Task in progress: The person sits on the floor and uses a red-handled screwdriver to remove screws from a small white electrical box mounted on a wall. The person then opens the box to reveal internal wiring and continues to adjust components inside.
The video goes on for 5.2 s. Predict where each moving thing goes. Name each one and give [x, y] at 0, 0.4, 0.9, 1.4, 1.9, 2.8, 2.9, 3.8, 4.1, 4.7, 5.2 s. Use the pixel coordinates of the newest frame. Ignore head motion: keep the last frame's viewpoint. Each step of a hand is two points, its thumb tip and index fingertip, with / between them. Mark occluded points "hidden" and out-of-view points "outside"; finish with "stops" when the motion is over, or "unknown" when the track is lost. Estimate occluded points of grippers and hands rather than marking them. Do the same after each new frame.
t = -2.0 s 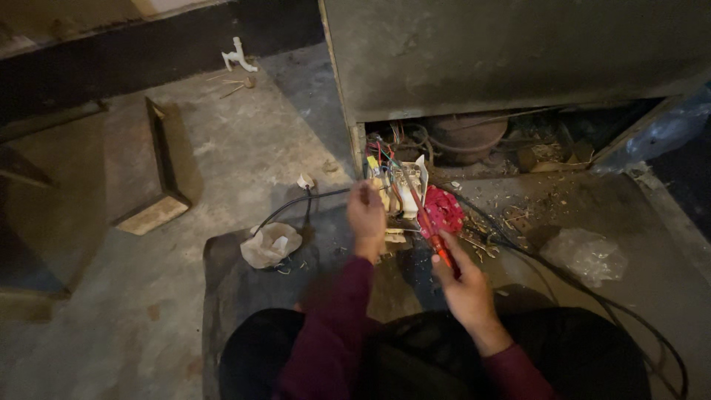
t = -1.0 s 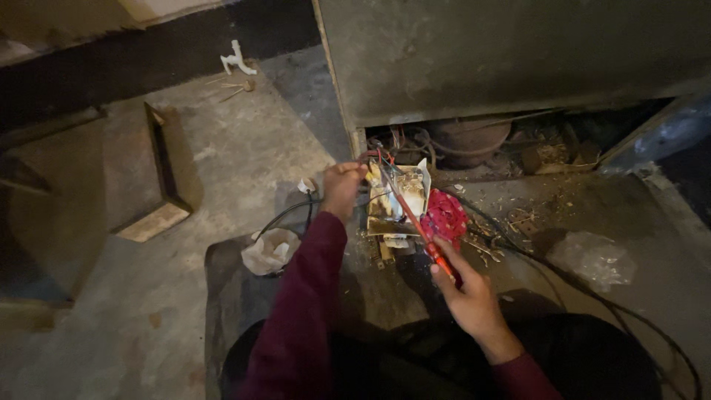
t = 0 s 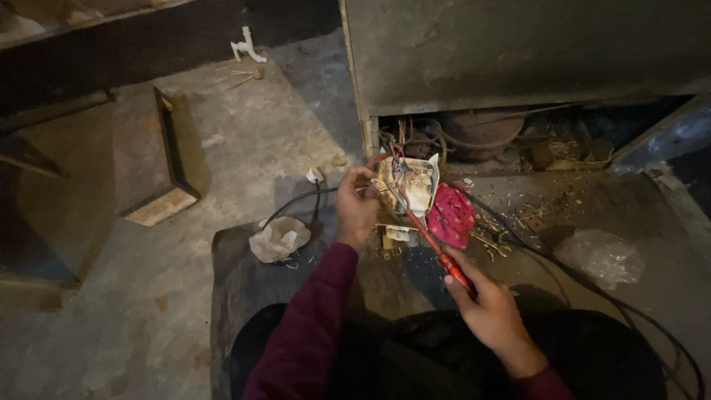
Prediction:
red-handled screwdriver: [439, 251] [436, 250] [437, 249] [431, 248] [432, 249] [436, 250] [443, 249] [415, 250] [406, 252] [407, 253] [416, 255]
left hand: [380, 184]/[373, 175] [377, 177]/[364, 169] [376, 185]/[363, 172] [373, 190]/[363, 186] [376, 189]/[366, 188] [379, 186]/[369, 185] [379, 185]/[371, 185] [383, 190]/[372, 192] [384, 188]/[371, 192] [380, 188]/[372, 187] [383, 184]/[371, 184]
right hand: [447, 281]/[453, 249] [444, 278]/[448, 247] [445, 276]/[450, 248] [439, 276]/[444, 248] [440, 273]/[444, 245] [445, 278]/[444, 249] [449, 272]/[446, 242] [414, 283]/[421, 250] [404, 288]/[414, 253] [405, 284]/[416, 249] [417, 283]/[423, 250]

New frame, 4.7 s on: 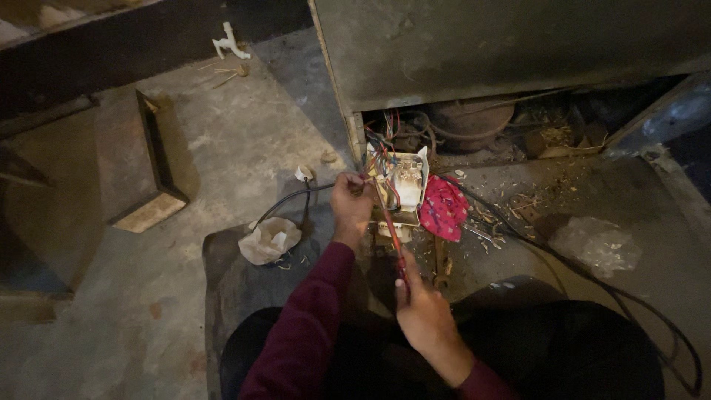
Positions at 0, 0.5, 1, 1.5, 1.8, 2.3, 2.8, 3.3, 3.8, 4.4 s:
red-handled screwdriver: [399, 251] [407, 253] [413, 250] [422, 238] [408, 249] [428, 227] [414, 245] [425, 225] [414, 239] [421, 237]
small yellow connector with wires: [375, 179] [374, 178] [374, 180] [371, 179] [369, 179] [369, 180] [369, 178] [370, 179] [369, 179] [388, 190]
left hand: [370, 184]/[362, 183] [373, 180]/[360, 180] [374, 184]/[364, 184] [367, 182]/[357, 181] [366, 182]/[357, 182] [364, 182]/[355, 180] [363, 185]/[355, 181] [363, 186]/[354, 174] [364, 185]/[362, 174] [385, 196]/[384, 187]
right hand: [398, 283]/[408, 246] [410, 283]/[415, 247] [416, 278]/[417, 241] [430, 271]/[424, 236] [409, 271]/[412, 238] [443, 257]/[433, 226] [419, 267]/[415, 238] [442, 255]/[437, 227] [420, 261]/[416, 234] [421, 252]/[424, 221]

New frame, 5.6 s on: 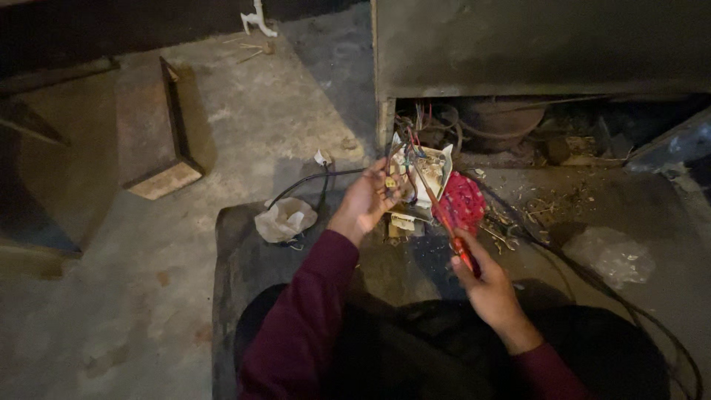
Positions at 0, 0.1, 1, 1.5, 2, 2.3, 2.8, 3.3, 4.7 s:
red-handled screwdriver: [451, 233] [449, 234] [442, 263] [441, 264] [443, 263] [440, 283] [428, 271] stops
pink patterned cloth: [462, 203] [462, 203] [462, 203] [462, 203] [462, 203] [462, 203] [458, 200] [444, 218] [438, 211]
small yellow connector with wires: [391, 182] [390, 181] [387, 175] [388, 176] [391, 176] [396, 181] [401, 181] [412, 185] [421, 186]
left hand: [381, 175]/[386, 162] [381, 171]/[387, 157] [381, 169]/[388, 159] [379, 170]/[388, 161] [383, 170]/[385, 161] [388, 175]/[390, 166] [396, 187]/[402, 169] [412, 191]/[417, 180] [413, 191]/[423, 179]
right hand: [454, 260]/[459, 232] [451, 261]/[455, 233] [449, 273]/[444, 261] [450, 274]/[442, 262] [450, 275]/[443, 258] [443, 295]/[445, 279] [453, 239]/[454, 221] [449, 217]/[447, 207] [435, 184]/[437, 170]

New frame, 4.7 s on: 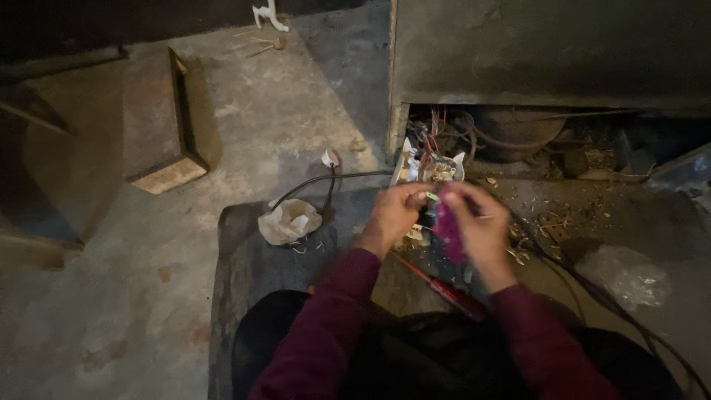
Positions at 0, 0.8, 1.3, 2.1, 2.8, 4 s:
pink patterned cloth: [448, 224] [428, 234] stops
left hand: [423, 202]/[434, 190] [419, 197]/[430, 189] [417, 202]/[430, 193] [408, 209]/[427, 190] [419, 191]/[425, 177] [418, 190]/[425, 178]
right hand: [447, 197]/[450, 182] [431, 200]/[436, 193] [432, 201]/[433, 194] [448, 199]/[438, 190] [436, 187]/[432, 186] [439, 194]/[437, 187]

